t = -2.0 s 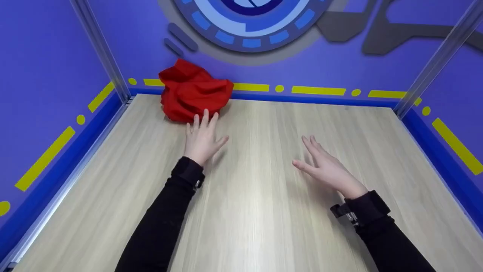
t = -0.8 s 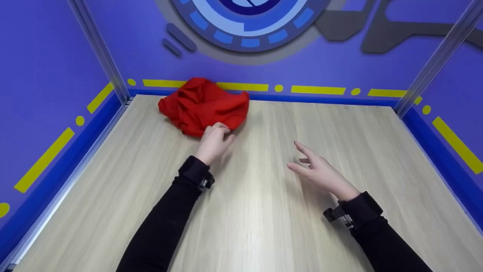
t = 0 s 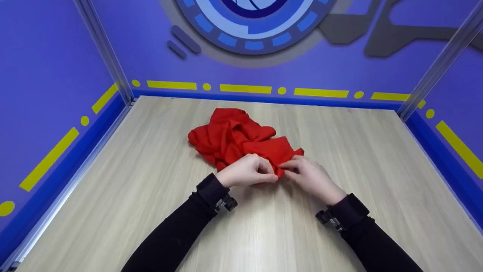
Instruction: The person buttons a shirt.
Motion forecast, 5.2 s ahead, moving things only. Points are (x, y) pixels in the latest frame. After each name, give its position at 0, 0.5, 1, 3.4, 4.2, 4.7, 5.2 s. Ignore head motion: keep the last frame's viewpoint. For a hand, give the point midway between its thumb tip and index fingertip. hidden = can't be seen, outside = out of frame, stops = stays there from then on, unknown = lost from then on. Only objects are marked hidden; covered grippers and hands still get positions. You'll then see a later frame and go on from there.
red short-sleeved shirt: (238, 141) (253, 143) (270, 147) (272, 148) (277, 145) (282, 145) (283, 145)
left hand: (278, 182) (277, 166) (261, 151) (234, 129) (256, 173) (266, 160) (276, 166)
right hand: (284, 170) (309, 148) (321, 144) (340, 139) (340, 141) (293, 167) (285, 164)

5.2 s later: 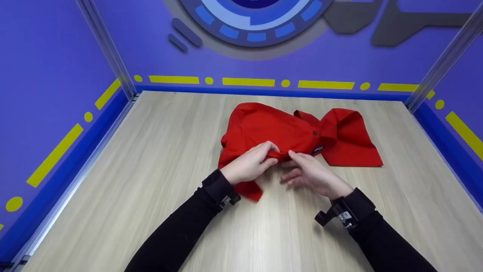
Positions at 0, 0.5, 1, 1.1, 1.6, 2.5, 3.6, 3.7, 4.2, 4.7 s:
red short-sleeved shirt: (287, 138) (291, 137) (294, 147) (295, 147) (281, 161) (284, 170) (282, 171) (285, 172) (287, 172) (290, 173)
left hand: (279, 160) (274, 173) (287, 206) (290, 204) (274, 136) (266, 161) (235, 147) (234, 149) (230, 147) (240, 144)
right hand: (289, 158) (315, 145) (333, 147) (332, 147) (311, 159) (325, 141) (324, 135) (326, 135) (329, 138) (326, 134)

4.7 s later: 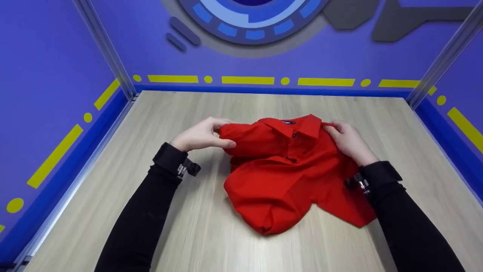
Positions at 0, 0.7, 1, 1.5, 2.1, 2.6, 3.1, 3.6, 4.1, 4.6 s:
red short-sleeved shirt: (290, 172) (286, 170) (285, 170) (279, 167) (278, 163) (280, 153) (280, 152) (278, 140) stops
left hand: (239, 143) (210, 152) (212, 141) (195, 126) (222, 149) (201, 145) (224, 149) (226, 141) (225, 143) (242, 147)
right hand: (326, 132) (330, 128) (330, 129) (329, 125) (322, 157) (332, 138) (327, 155) (329, 144) (343, 154) (326, 155)

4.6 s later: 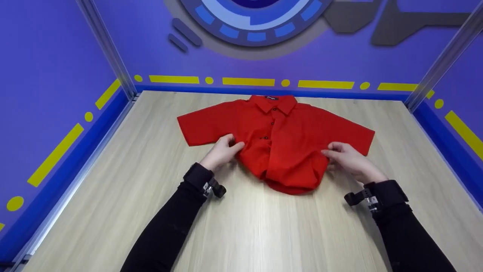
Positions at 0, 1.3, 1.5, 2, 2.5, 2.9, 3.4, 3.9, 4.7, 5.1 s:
left hand: (243, 148) (254, 145) (247, 133) (241, 148) (246, 155) (247, 164) (240, 139) (229, 128) (241, 151) (239, 163)
right hand: (326, 156) (326, 139) (335, 132) (342, 140) (337, 175) (325, 176) (335, 142) (345, 134) (349, 152) (337, 168)

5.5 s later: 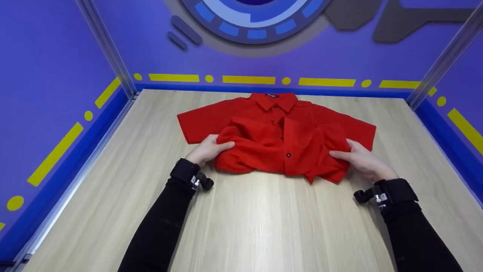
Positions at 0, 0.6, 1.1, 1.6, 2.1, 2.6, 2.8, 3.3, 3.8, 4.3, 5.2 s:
red short-sleeved shirt: (281, 138) (277, 130) (277, 128) (279, 143) (281, 148) (281, 155) (281, 160) (281, 165) (283, 167) stops
left hand: (237, 147) (232, 135) (233, 130) (231, 149) (227, 168) (223, 165) (222, 167) (218, 156) (221, 150) (246, 146) (221, 178)
right hand: (331, 152) (324, 141) (327, 136) (334, 149) (340, 167) (342, 163) (339, 163) (345, 152) (354, 143) (304, 147) (350, 186)

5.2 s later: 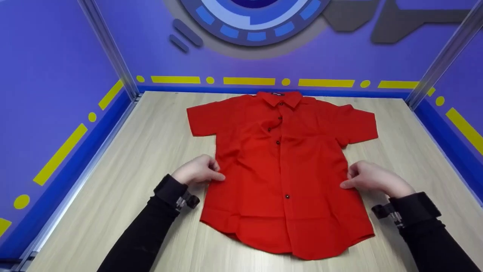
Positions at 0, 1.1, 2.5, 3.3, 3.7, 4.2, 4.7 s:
red short-sleeved shirt: (282, 169) (283, 160) (284, 148) (281, 143) (281, 151) (282, 154) (282, 156)
left hand: (222, 177) (231, 160) (227, 145) (219, 176) (230, 180) (228, 184) (215, 145)
right hand: (349, 185) (343, 163) (346, 146) (355, 178) (335, 184) (333, 186) (352, 152)

